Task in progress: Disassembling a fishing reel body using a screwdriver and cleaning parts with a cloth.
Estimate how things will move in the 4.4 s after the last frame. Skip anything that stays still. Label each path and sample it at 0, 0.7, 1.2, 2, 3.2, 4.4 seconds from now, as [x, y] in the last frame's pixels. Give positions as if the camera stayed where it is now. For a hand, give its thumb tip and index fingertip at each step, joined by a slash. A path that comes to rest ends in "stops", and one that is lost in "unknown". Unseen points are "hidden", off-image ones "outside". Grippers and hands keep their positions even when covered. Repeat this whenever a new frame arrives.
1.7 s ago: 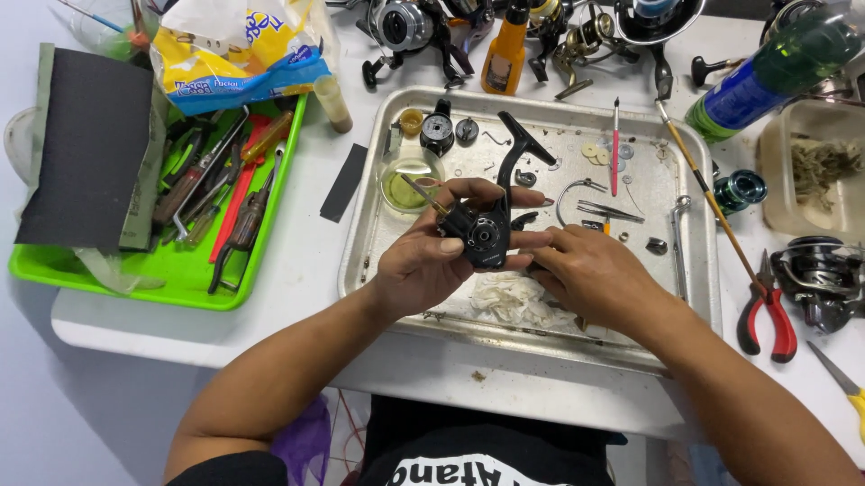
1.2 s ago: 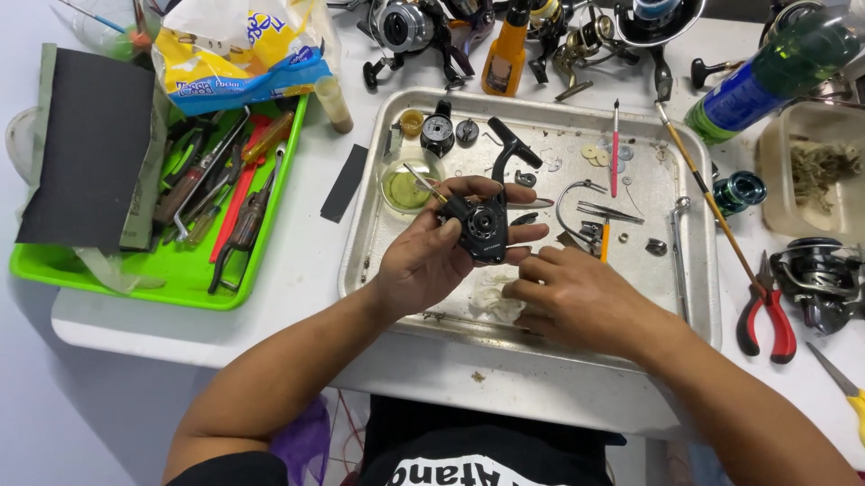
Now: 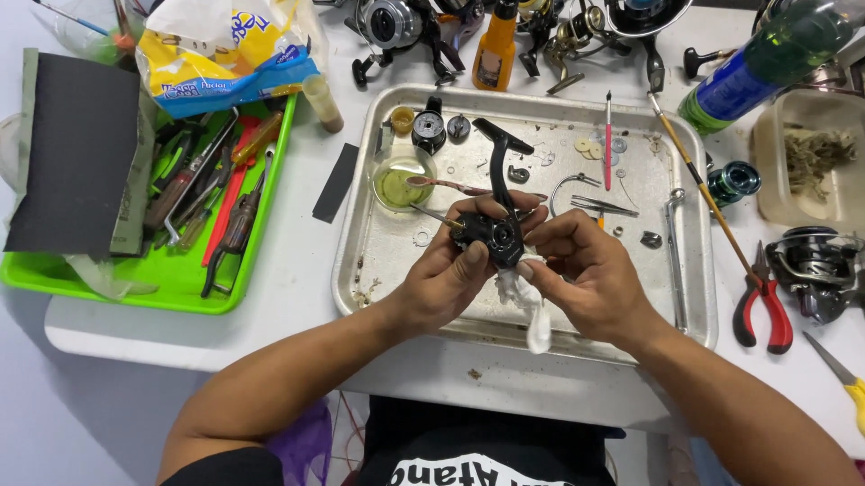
black fishing reel body: [497, 238] [502, 235] [487, 218] [497, 238] [501, 237] [492, 228]
crumpled white cloth: [528, 304] [518, 278] [533, 244] [510, 301] [539, 283] [566, 210]
left hand: [478, 243]/[499, 210] [465, 220]/[510, 209] [446, 197]/[494, 187] [484, 259]/[498, 215] [475, 251]/[503, 209] [453, 223]/[497, 195]
right hand: [522, 265]/[527, 238] [524, 273]/[505, 265] [532, 232]/[534, 218] [524, 262]/[518, 231] [539, 265]/[495, 235] [558, 208]/[556, 193]

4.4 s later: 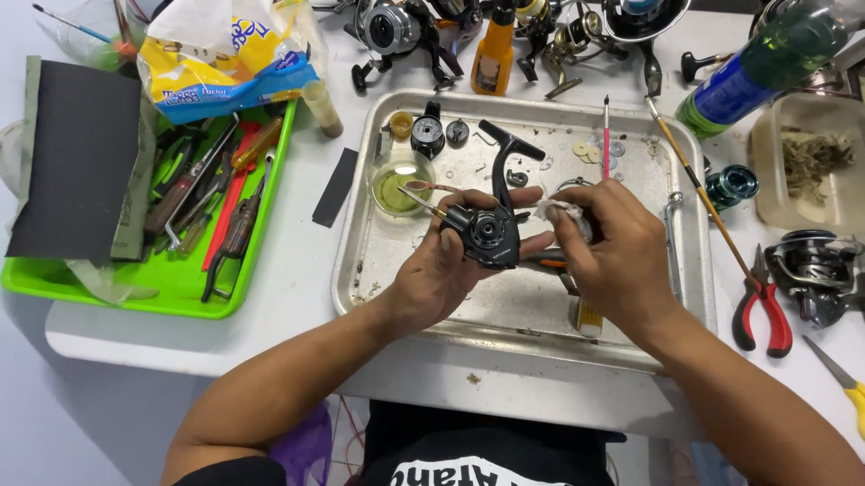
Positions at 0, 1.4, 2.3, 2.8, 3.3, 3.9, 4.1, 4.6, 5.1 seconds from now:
black fishing reel body: [491, 232] [449, 210] [454, 226] [463, 230] [466, 232] [464, 230] [464, 227] [450, 216] [464, 225]
crumpled white cloth: [562, 216] [465, 298] stops
large yellow screwdriver: [591, 311] [585, 278] [533, 282] [504, 286] [499, 285] [558, 267] [597, 235] [571, 247] [566, 255]
left hand: [451, 227]/[495, 200] [444, 221]/[464, 184] [474, 225]/[469, 209] [485, 234]/[475, 210] [487, 238]/[481, 216] [481, 236]/[479, 214] [461, 222]/[469, 195] [423, 209]/[457, 183] [449, 231]/[476, 196]
right hand: [557, 212]/[554, 197] [589, 300]/[608, 303] [566, 283]/[548, 275] [539, 291]/[549, 294] [533, 284]/[533, 288] [564, 280]/[565, 261] [616, 245]/[602, 227] [584, 271]/[573, 234] [576, 274]/[565, 245]

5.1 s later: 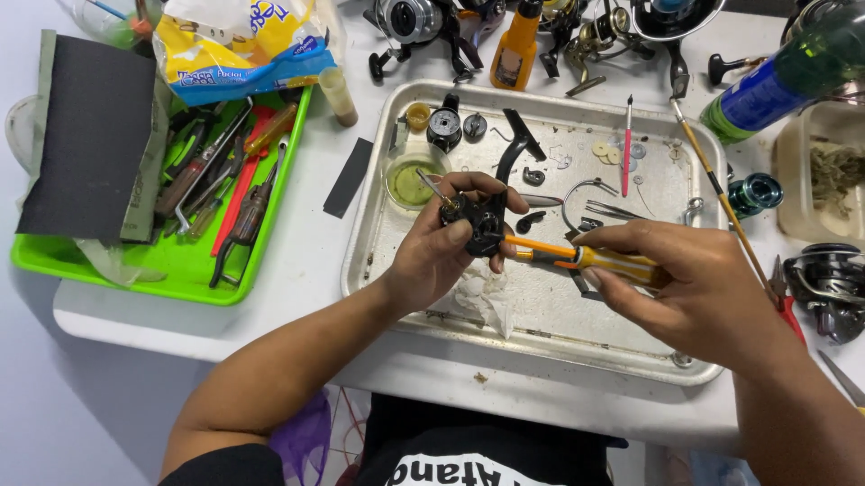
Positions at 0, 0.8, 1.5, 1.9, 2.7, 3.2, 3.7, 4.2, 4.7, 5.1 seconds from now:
black fishing reel body: [482, 223] [480, 233] [472, 239] [464, 240] [455, 222] [459, 216] [462, 221] [462, 220] [462, 219] [456, 200]
large yellow screwdriver: [587, 258] [585, 263] [573, 259] [551, 249] [566, 234] [574, 216] [573, 219] [576, 216] [574, 216] [595, 210]
left hand: [468, 228]/[496, 193] [508, 258]/[513, 203] [504, 247]/[511, 224] [507, 246]/[500, 229] [496, 225]/[490, 214] [497, 223]/[493, 196] [503, 226]/[495, 205] [503, 223]/[493, 204] [502, 220]/[494, 203] [490, 216]/[491, 183]
right hand: [594, 277]/[584, 247] [590, 284]/[590, 248] [573, 279]/[562, 240] [555, 252]/[558, 245] [629, 213]/[600, 212] [615, 231]/[627, 190] [663, 199]/[618, 187] [623, 222]/[636, 172] [628, 214]/[614, 182] [642, 209]/[636, 206]

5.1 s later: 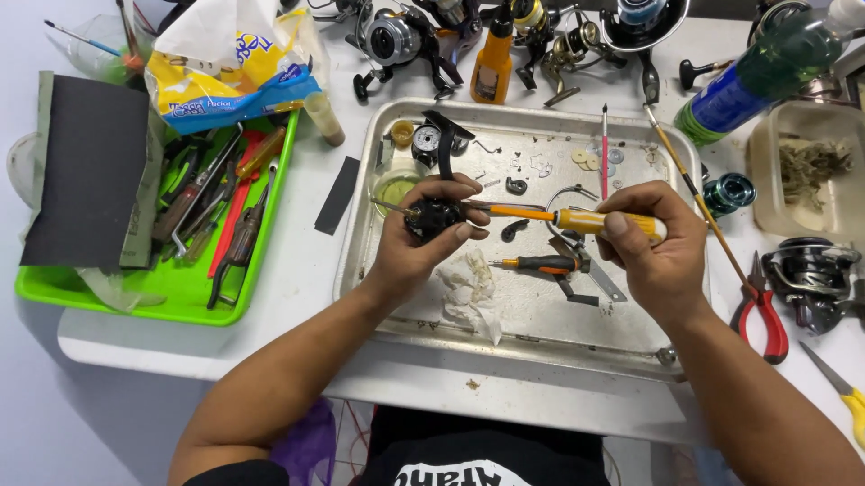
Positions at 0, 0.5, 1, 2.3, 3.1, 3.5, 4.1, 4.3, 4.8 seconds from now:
black fishing reel body: [435, 216] [440, 227] [443, 231] [440, 237] [434, 233] stops
large yellow screwdriver: [569, 219] [562, 227] [561, 229] [551, 244] [548, 236] [548, 237] [547, 232] [551, 234] [556, 232]
left hand: [468, 229]/[468, 198] [472, 243]/[473, 196] [476, 246]/[476, 194] [468, 246]/[474, 201] stops
right hand: [612, 216]/[608, 213] [595, 226]/[593, 215] [600, 222]/[601, 215] [602, 276]/[591, 215] [619, 240]/[599, 223] [615, 238]/[599, 216] [609, 253]/[603, 198] [607, 239]/[616, 195] [595, 255]/[612, 223]

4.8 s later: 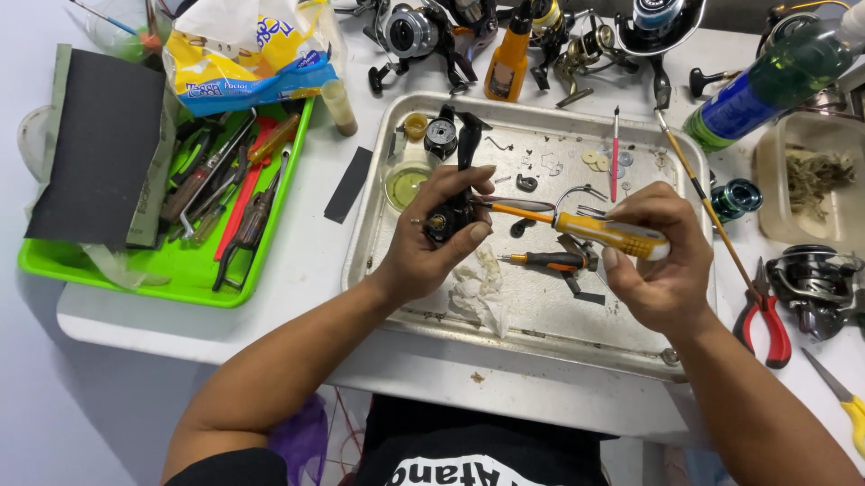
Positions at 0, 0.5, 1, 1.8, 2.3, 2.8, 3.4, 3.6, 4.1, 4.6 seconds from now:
black fishing reel body: [453, 216] [448, 201] [449, 204] [439, 194] [444, 200] [441, 195] [452, 204] stops
large yellow screwdriver: [572, 224] [567, 238] [560, 245] [536, 246] [534, 249] [532, 245] [546, 237] stops
left hand: [484, 226]/[488, 174] [454, 192]/[471, 151] [460, 200]/[479, 158] [456, 186]/[461, 179] [464, 193]/[459, 190] [457, 187]/[455, 183] [451, 183]/[465, 187] stops
right hand: [610, 248]/[629, 216] [609, 252]/[612, 231] [600, 256]/[601, 236] [568, 251]/[559, 246] [555, 262]/[546, 242] [565, 255]/[569, 224] [598, 226]/[583, 214] [582, 243]/[592, 206] [588, 226]/[582, 208] [586, 238]/[594, 206]

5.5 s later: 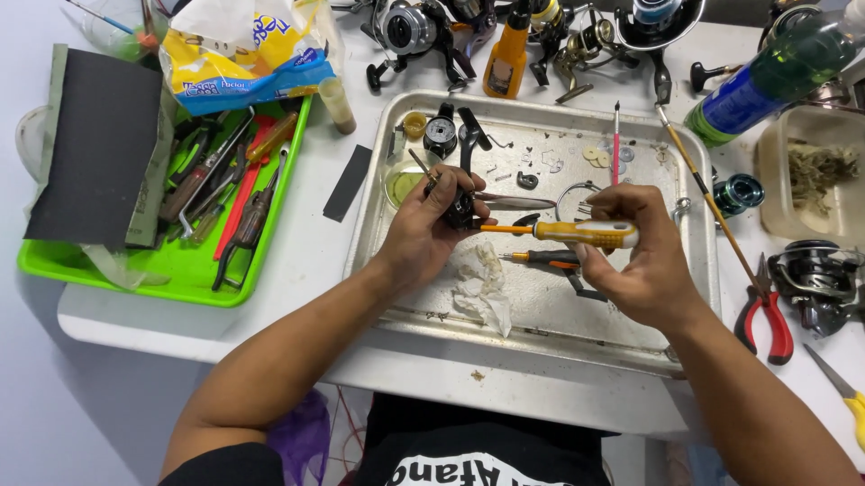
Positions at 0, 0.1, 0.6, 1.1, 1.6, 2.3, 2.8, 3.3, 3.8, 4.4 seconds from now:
black fishing reel body: [457, 204] [457, 204] [458, 207] [458, 207] [459, 204] [467, 212] stops
left hand: [447, 173]/[465, 183] [446, 175]/[465, 185] [447, 173]/[467, 186] [446, 173]/[466, 186] [444, 173]/[472, 188] [461, 188]/[485, 197] [461, 185]/[489, 199] [474, 201]/[492, 202] [474, 195]/[493, 205] [464, 191]/[488, 198]
right hand: [580, 238]/[601, 196] [580, 236]/[595, 202] [612, 223]/[600, 199] [590, 222]/[588, 199] [601, 235]/[613, 209] [582, 246]/[602, 215] [573, 251]/[590, 228] [584, 238]/[576, 228] [586, 254]/[578, 235] [610, 240]/[609, 208]

